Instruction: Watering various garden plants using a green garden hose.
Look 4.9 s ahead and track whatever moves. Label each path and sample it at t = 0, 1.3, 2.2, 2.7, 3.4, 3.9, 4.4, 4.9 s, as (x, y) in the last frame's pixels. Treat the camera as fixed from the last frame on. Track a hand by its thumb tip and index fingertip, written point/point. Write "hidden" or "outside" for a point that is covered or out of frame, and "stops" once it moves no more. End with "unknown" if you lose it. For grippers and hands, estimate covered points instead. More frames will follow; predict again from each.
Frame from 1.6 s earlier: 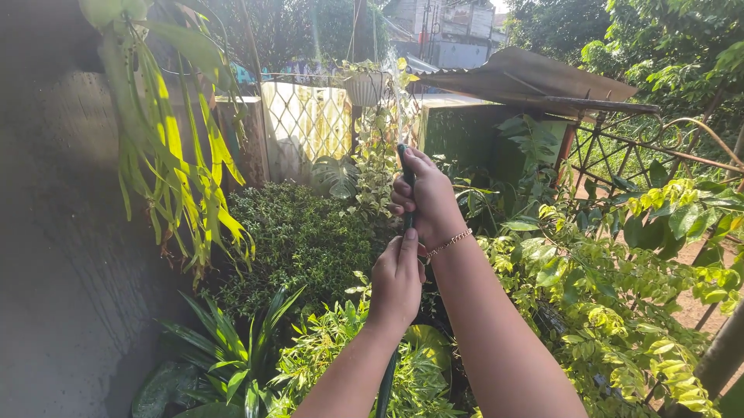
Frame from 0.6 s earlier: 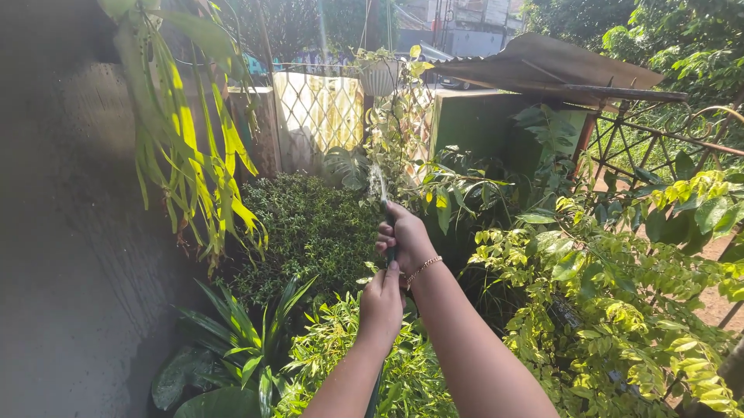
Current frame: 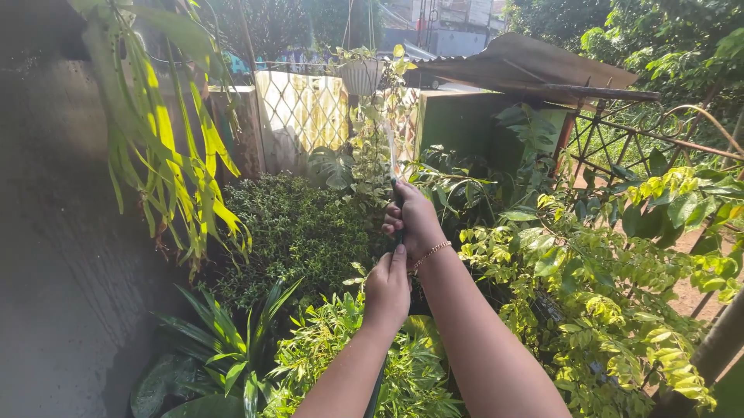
green garden hose: (399, 238) (392, 283) (364, 344) (337, 327) (339, 373) (329, 405) outside outside
left hand: (399, 248)/(411, 273) (395, 292)/(410, 309) (368, 351)/(380, 371) (341, 335)/(357, 350) (340, 381)/(358, 399) (335, 409)/outside outside outside
right hand: (396, 183)/(392, 183) (389, 233)/(380, 229) (346, 297)/(341, 301) (322, 281)/(321, 289) (326, 327)/(333, 346) (299, 370)/(304, 376) (299, 393)/(303, 399) (295, 409)/(285, 405)

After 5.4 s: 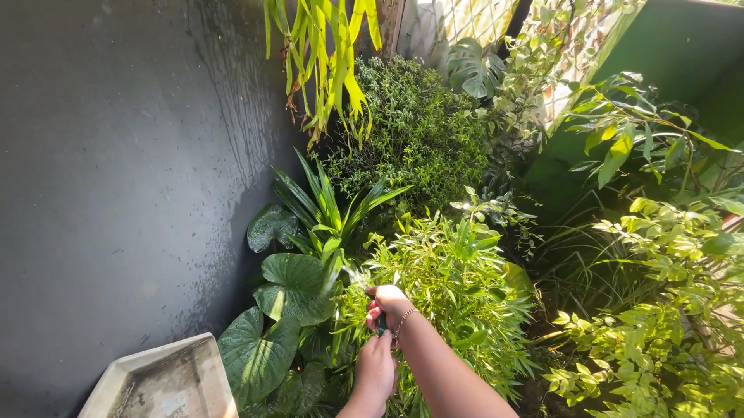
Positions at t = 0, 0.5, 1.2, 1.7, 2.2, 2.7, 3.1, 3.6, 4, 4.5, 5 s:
green garden hose: (381, 324) (377, 316) (370, 321) (385, 312) (407, 321) (455, 329) (488, 343) (491, 325) (485, 320) (485, 315) (506, 328)
left hand: (384, 331)/(394, 351) (379, 323)/(391, 340) (372, 330)/(382, 355) (392, 323)/(404, 356) (409, 331)/(421, 362) (454, 340)/(460, 374) (488, 355)/(494, 385) (489, 336)/(494, 372) (481, 330)/(486, 364) (482, 324)/(480, 356) (499, 337)/(497, 368)
right hand: (368, 292)/(362, 294) (364, 284)/(364, 290) (364, 292)/(354, 277) (366, 252)/(358, 256) (401, 266)/(396, 273) (461, 273)/(455, 274) (498, 286)/(489, 285) (503, 271)/(494, 268) (499, 269)/(492, 264) (505, 263)/(496, 256) (527, 276)/(519, 271)

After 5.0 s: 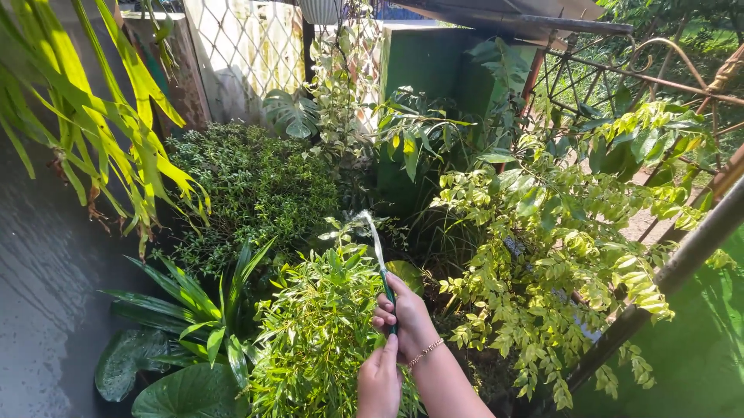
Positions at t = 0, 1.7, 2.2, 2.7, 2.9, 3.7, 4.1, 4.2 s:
green garden hose: (393, 327) (403, 361) (407, 347) (431, 374) (466, 373) (543, 330) (523, 319) (518, 315)
left hand: (393, 337)/(402, 364) (404, 349)/(420, 394) (385, 331)/(405, 352) (388, 344)/(394, 347) (402, 335)/(412, 337) (478, 352)/(490, 377) (489, 328)/(501, 352) (502, 324)/(517, 349)
right hand: (388, 276)/(381, 275) (379, 296)/(367, 289) (374, 273)/(358, 263) (399, 300)/(400, 306) (438, 286)/(425, 282) (574, 229)/(559, 225) (542, 222)/(533, 217) (543, 213)/(528, 202)

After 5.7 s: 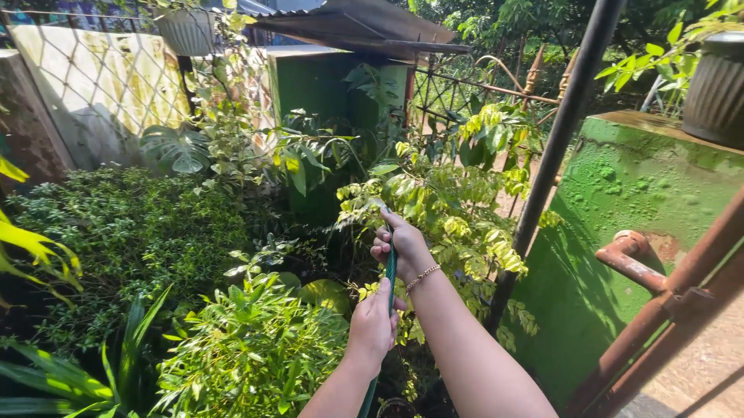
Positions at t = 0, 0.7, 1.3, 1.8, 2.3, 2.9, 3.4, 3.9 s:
green garden hose: (391, 276) (523, 275) (556, 305) (607, 287) (606, 278) (573, 265) (615, 258) (606, 251)
left hand: (383, 279)/(404, 309) (526, 285)/(543, 314) (558, 315)/(576, 340) (615, 272)/(625, 302) (651, 224)/(632, 249) (554, 273)/(556, 280) (619, 250)/(616, 252) (605, 268)/(605, 245)
right hand: (383, 214)/(378, 209) (521, 215)/(514, 225) (561, 246)/(552, 254) (634, 308)/(567, 296) (599, 280)/(593, 273) (611, 246)/(603, 251) (622, 266)/(625, 247) (627, 268)/(631, 252)

